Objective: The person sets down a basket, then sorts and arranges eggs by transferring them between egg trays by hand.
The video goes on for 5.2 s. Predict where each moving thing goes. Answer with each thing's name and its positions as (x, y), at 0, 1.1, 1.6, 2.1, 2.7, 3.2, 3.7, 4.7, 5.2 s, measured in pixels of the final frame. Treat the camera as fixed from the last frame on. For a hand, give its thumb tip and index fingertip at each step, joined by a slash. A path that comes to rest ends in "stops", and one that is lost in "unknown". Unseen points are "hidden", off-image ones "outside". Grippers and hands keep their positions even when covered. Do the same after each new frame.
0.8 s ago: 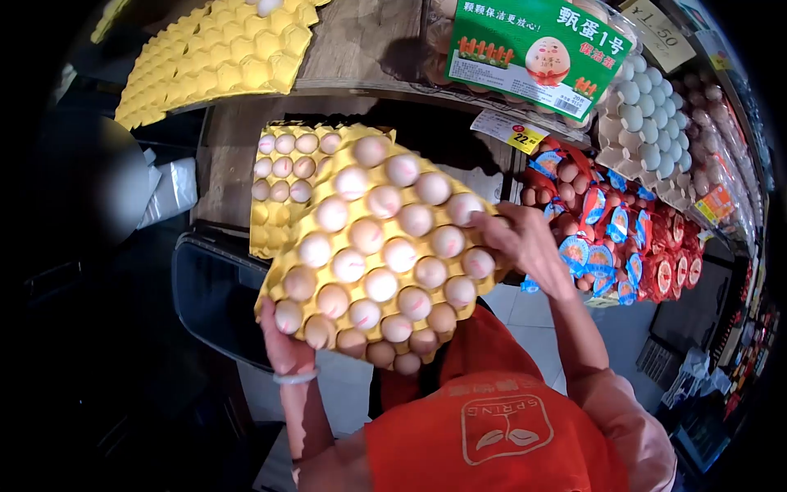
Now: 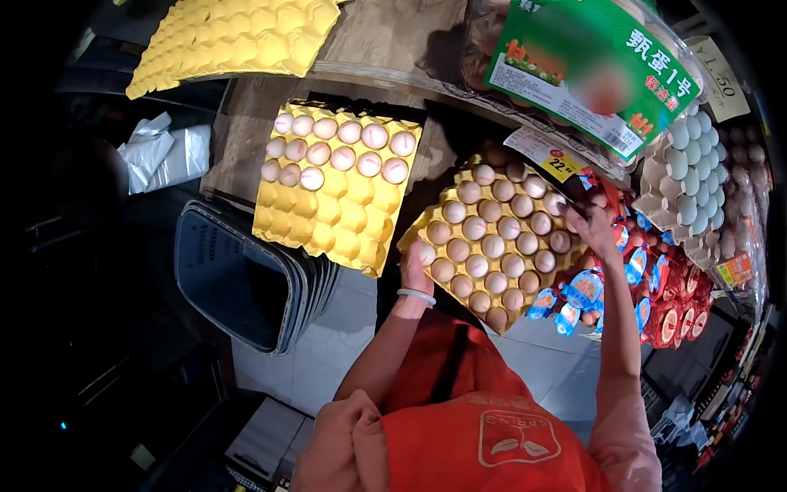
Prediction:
full yellow egg tray: (494, 240) (461, 209) (465, 208) (465, 208) hidden hidden hidden hidden hidden
half-filled yellow egg tray: (338, 187) (338, 187) (328, 179) (377, 204) (478, 215) (467, 213) stops
pale brown egg: hidden hidden hidden hidden (366, 154) (366, 154) (366, 154) (361, 148) (300, 113)
left hand: (413, 238)/(422, 230) (415, 275)/(421, 270) (262, 177)/(265, 178) (299, 213)/(296, 197) (413, 218)/(410, 192) (405, 215)/(403, 198) (408, 243)/(401, 215) (306, 190)/(299, 180) (308, 198)/(297, 178)
right hand: (567, 210)/(569, 208) (497, 172)/(508, 161) (392, 201)/(397, 193) (470, 254)/(471, 241) (535, 242)/(537, 233) (521, 236)/(519, 232) (520, 233)/(531, 223) (355, 160)/(347, 143) (303, 126)/(291, 116)

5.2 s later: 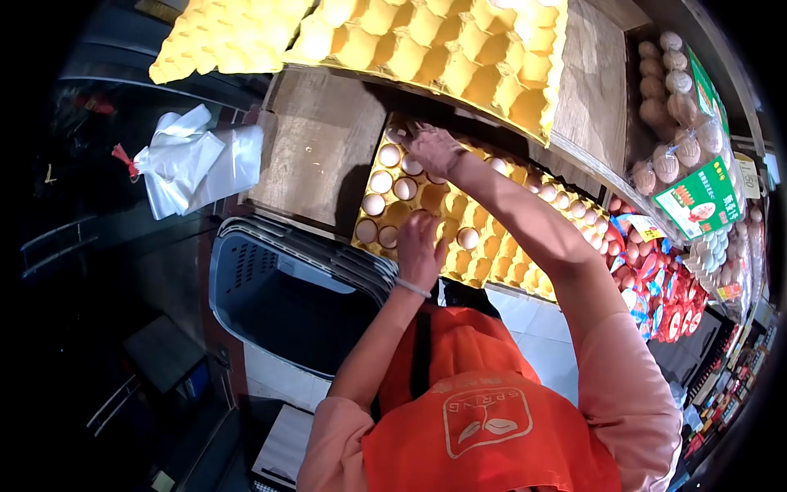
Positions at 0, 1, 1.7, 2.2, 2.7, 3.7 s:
pale brown egg: (498, 166) (495, 162) (429, 195) stops
pale brown egg: (467, 237) (393, 212) stops
left hand: (444, 239)/(440, 219) (402, 223)/(391, 204) (395, 230)/(393, 213) (402, 245)/(367, 218) (397, 251)/(364, 219) (419, 383)/(402, 378)
right hand: (426, 153)/(405, 136) (494, 171)/(490, 162) (433, 216)/(423, 194) (456, 254)/(450, 220) (483, 306)/(486, 292) (516, 397)/(504, 391)

